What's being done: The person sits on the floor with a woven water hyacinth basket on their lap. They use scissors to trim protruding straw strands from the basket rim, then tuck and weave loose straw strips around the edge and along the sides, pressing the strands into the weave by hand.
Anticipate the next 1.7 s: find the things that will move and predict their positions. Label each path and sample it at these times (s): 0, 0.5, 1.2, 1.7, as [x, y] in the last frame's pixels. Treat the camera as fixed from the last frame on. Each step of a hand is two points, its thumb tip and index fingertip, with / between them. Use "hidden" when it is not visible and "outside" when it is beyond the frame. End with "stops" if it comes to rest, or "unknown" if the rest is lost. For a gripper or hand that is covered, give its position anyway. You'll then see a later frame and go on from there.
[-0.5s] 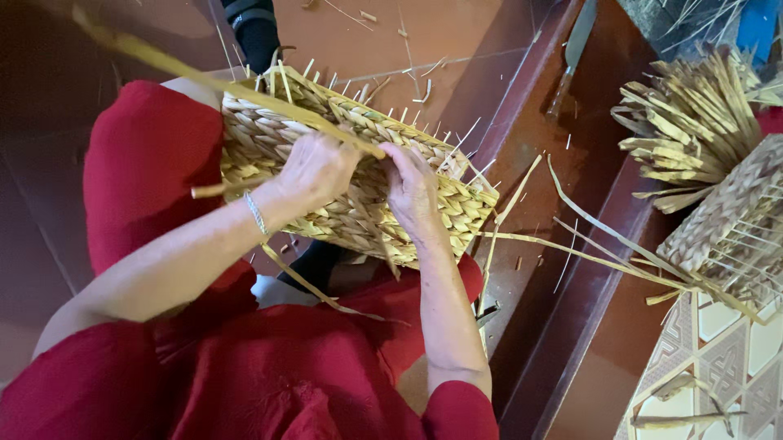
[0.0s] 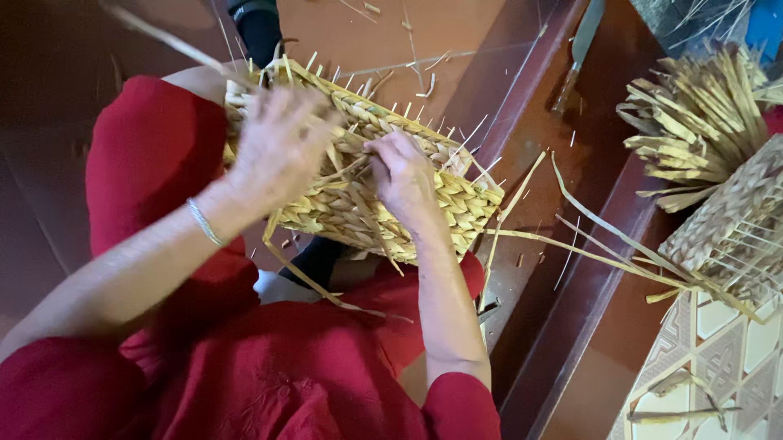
long straw strip: [214, 65] [183, 126] stops
short straw strip: [321, 183] [290, 198] [313, 140] [371, 102]
left hand: [321, 144]/[333, 122] [292, 165]/[291, 155] [332, 148]/[342, 124] [345, 137]/[347, 132]
right hand: [370, 159]/[369, 147] [374, 137]/[376, 138] [364, 156]/[360, 139] [371, 146]/[370, 133]

